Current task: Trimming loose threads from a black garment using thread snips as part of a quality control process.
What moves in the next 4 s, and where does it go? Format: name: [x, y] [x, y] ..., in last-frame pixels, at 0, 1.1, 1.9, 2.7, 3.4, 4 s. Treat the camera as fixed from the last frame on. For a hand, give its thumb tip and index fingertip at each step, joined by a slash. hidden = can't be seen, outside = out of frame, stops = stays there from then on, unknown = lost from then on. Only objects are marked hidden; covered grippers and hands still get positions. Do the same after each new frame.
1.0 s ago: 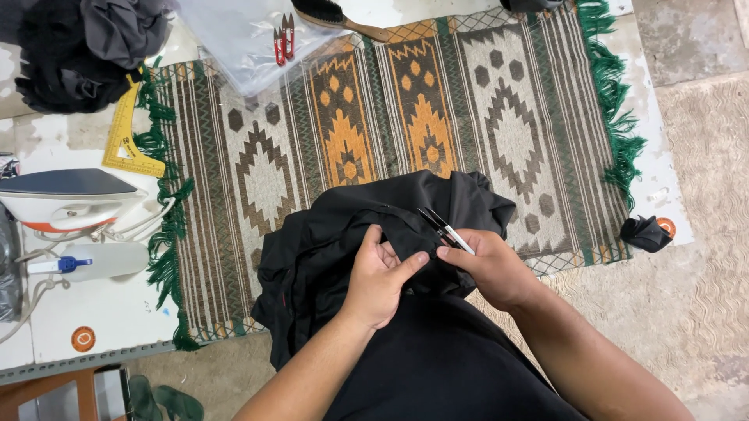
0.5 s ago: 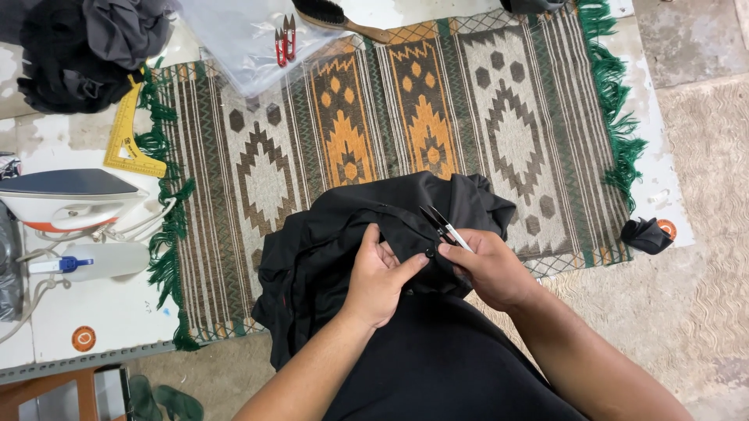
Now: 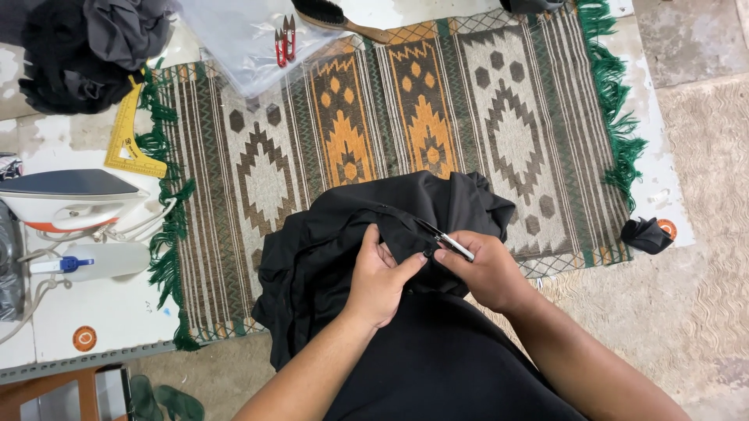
white-handled thread snips: [447, 240] [460, 230] [445, 247] [456, 243] [441, 244] [460, 228]
left hand: [420, 257]/[399, 228] [425, 251]/[414, 213] [427, 258]/[432, 249] [428, 253]/[435, 244] [421, 241]/[428, 242] [361, 214]/[367, 212]
right hand: [438, 253]/[434, 254] [448, 254]/[451, 250] [439, 266]/[438, 250] [436, 256]/[436, 244] [433, 242]/[428, 237] [448, 238]/[453, 233]

